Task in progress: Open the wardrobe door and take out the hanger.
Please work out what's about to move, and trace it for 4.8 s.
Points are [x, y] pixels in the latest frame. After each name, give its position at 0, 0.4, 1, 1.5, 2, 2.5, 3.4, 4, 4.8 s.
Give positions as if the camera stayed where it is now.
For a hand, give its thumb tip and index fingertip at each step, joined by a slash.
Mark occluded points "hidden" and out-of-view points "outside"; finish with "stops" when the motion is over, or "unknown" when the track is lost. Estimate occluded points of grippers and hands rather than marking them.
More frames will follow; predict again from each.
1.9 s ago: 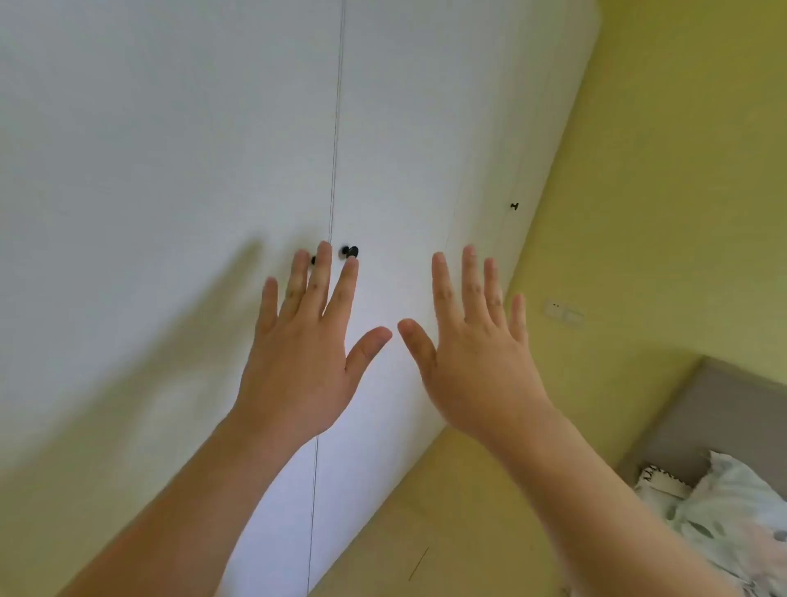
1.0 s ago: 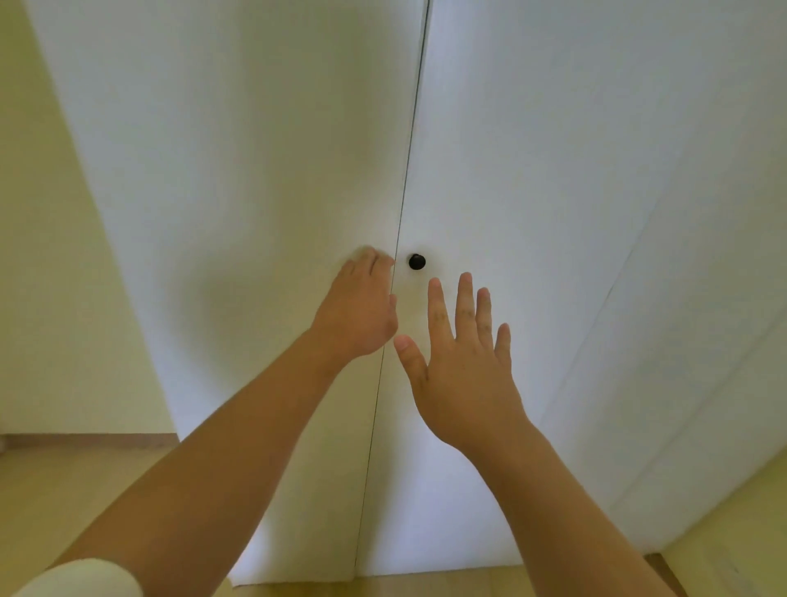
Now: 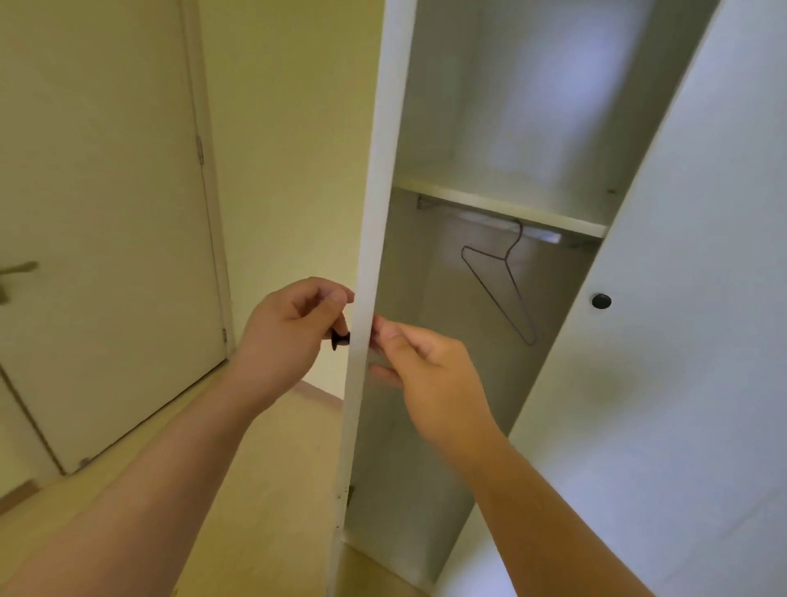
white wardrobe door (left-hinged): [366, 295] [298, 253] stops
white wardrobe door (right-hinged): [670, 357] [670, 357] [670, 357] [670, 357] [734, 308] [733, 338] outside outside outside
left hand: [337, 297]/[356, 308] [198, 282]/[233, 277] [246, 288]/[228, 261] [498, 302]/[505, 299] [584, 260]/[587, 267] [597, 289]/[615, 316] outside outside outside
right hand: [383, 317]/[358, 329] [232, 291]/[220, 289] [277, 287]/[270, 273] [549, 324]/[548, 316] [597, 290]/[603, 283] [629, 326]/[624, 339] outside outside outside

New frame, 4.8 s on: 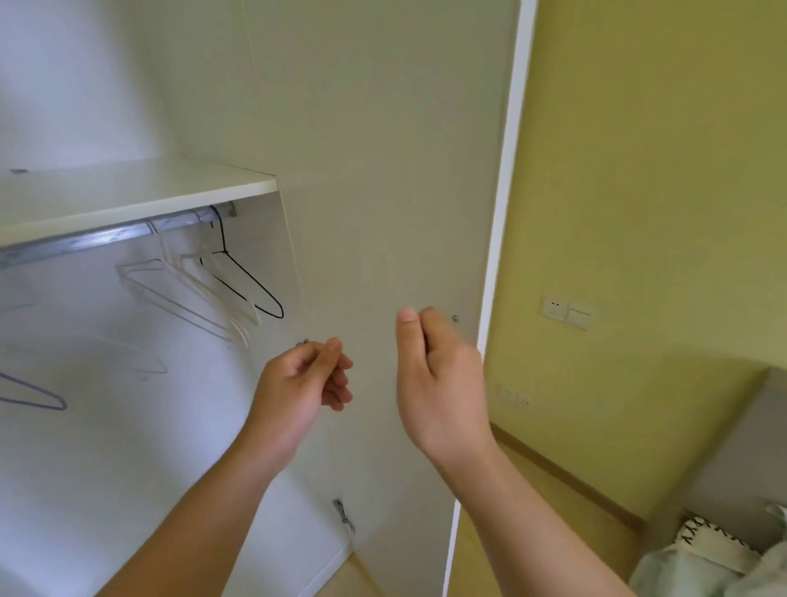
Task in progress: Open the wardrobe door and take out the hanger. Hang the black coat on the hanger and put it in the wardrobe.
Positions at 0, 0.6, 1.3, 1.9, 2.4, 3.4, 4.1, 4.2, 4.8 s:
purple hanger: [25, 393] [25, 393] outside outside [183, 438] outside hidden hidden outside
left hand: [333, 344]/[346, 372] outside/[30, 401] outside outside [144, 414]/[143, 440] outside unknown
right hand: [409, 308]/[417, 360] [67, 389]/[93, 417] [3, 389]/[17, 381] [35, 411]/[44, 411] [196, 501]/[218, 534] outside unknown

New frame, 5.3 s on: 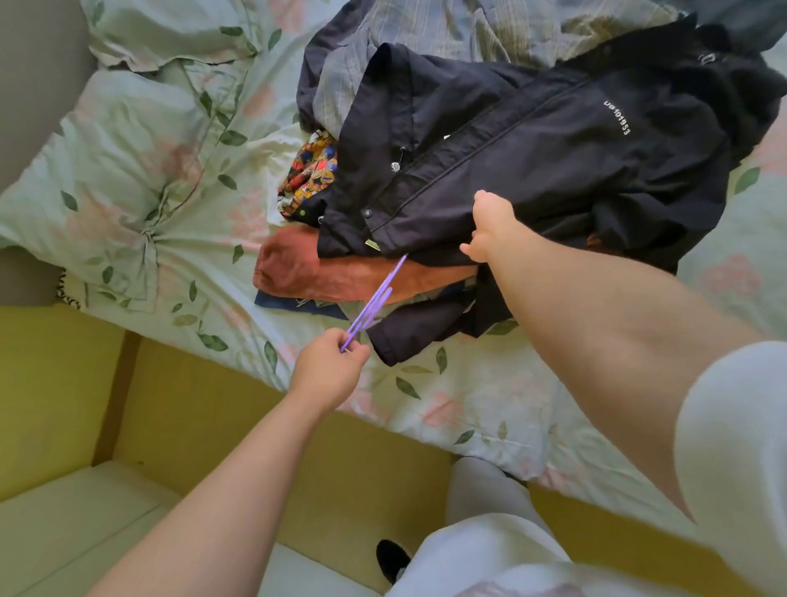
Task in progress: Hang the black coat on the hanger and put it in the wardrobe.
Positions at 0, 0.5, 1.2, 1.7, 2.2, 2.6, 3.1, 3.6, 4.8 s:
purple hanger: [366, 314] [299, 343] [323, 380] [185, 524] outside outside outside outside outside
black coat with striped sleeves: [529, 166] [519, 176] [498, 254] [424, 302] [268, 421] outside [128, 587] outside [49, 592]
left hand: [360, 346]/[353, 358] [316, 339]/[307, 356] [368, 415]/[364, 380] [249, 531]/[247, 537] [10, 563]/[16, 571] outside outside outside outside
right hand: [467, 196]/[480, 205] [459, 239]/[467, 230] [445, 359]/[442, 362] [414, 320]/[408, 311] outside/[14, 528] unknown

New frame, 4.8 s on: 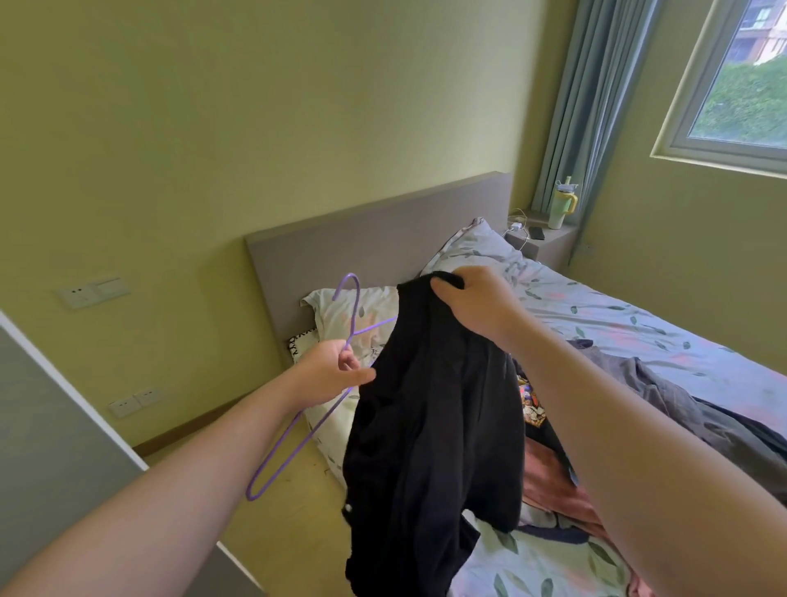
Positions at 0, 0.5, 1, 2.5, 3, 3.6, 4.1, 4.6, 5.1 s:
purple hanger: [338, 369] [278, 353] [281, 343] [391, 370] [397, 359] [372, 284] [402, 251] [407, 246] [444, 253]
black coat with striped sleeves: [430, 431] [437, 429] [438, 431] [415, 458] [419, 466] [412, 406] [422, 380] [421, 375] [420, 397]
left hand: [373, 372]/[346, 374] [296, 313]/[262, 357] [296, 294]/[255, 331] [400, 347]/[388, 352] [384, 342]/[375, 329] [366, 432]/[359, 426] [382, 424]/[371, 428] [384, 460]/[380, 448] [317, 340]/[328, 338]
right hand: [436, 277]/[457, 303] [443, 271]/[451, 294] [448, 277]/[453, 295] [406, 343]/[403, 333] [402, 325]/[414, 342] [381, 221]/[388, 247] [406, 156]/[410, 194] [418, 162]/[423, 203] [451, 191]/[461, 223]

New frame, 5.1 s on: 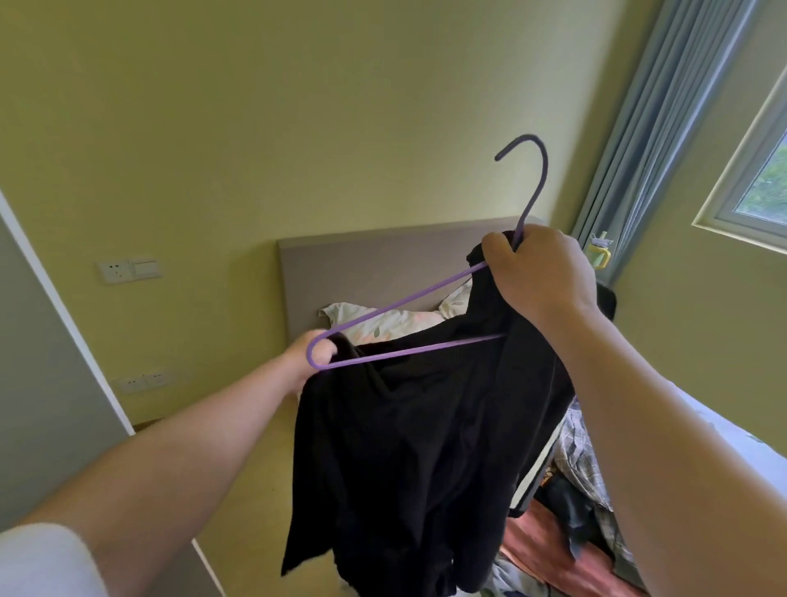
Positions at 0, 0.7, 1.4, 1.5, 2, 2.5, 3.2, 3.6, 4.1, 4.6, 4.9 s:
purple hanger: [480, 295] [403, 324] [243, 357] [193, 409] hidden hidden hidden hidden hidden hidden hidden
black coat with striped sleeves: [430, 437] [388, 417] [252, 511] [208, 534] outside hidden hidden hidden hidden hidden hidden
left hand: [334, 357]/[345, 357] [311, 253]/[316, 253] [227, 379]/[226, 356] [155, 396]/[137, 391] outside unknown
right hand: [496, 236]/[502, 268] [395, 302]/[432, 293] [245, 375]/[241, 361] [196, 399]/[201, 383] outside unknown

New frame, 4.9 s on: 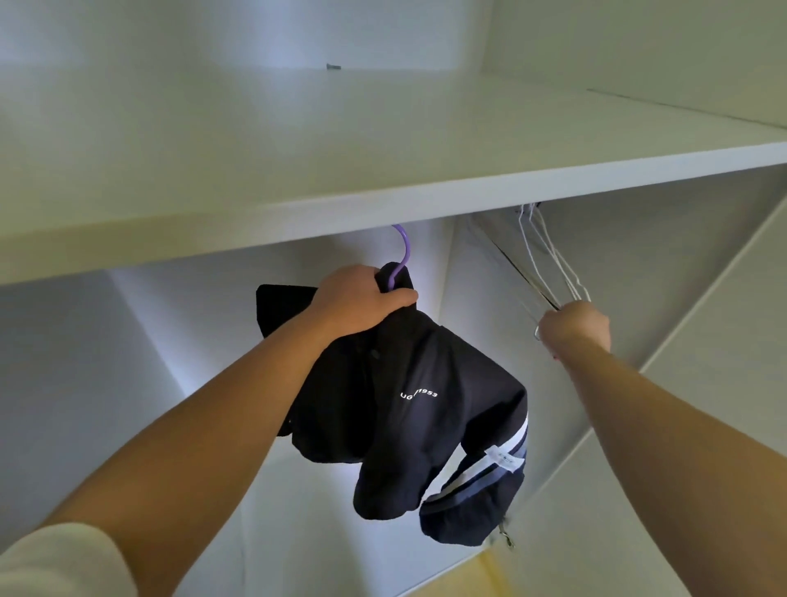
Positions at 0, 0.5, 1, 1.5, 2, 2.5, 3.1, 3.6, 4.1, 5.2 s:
purple hanger: [393, 278] [419, 258] [407, 216] [404, 236] [401, 262] [401, 262] [401, 262] [401, 262] [401, 262] hidden
black coat with striped sleeves: [400, 400] [423, 413] [420, 389] [414, 379] [404, 355] [378, 369] [393, 361] [406, 344] [391, 342] [414, 371]
left hand: [411, 293]/[374, 304] [438, 266]/[404, 289] [386, 235]/[371, 253] [366, 288]/[372, 276] [417, 273]/[398, 270] [413, 341]/[405, 327] [359, 341]/[365, 336] [358, 412]/[367, 411] [365, 461]/[370, 461] [390, 450]/[396, 453]
right hand: [559, 325]/[565, 332] [473, 323]/[490, 342] [461, 266]/[469, 286] [471, 336]/[466, 290] [434, 337]/[426, 322] [424, 295]/[426, 303] [455, 300]/[458, 312] [447, 391]/[442, 381] [416, 472]/[411, 457] [429, 468]/[430, 467]

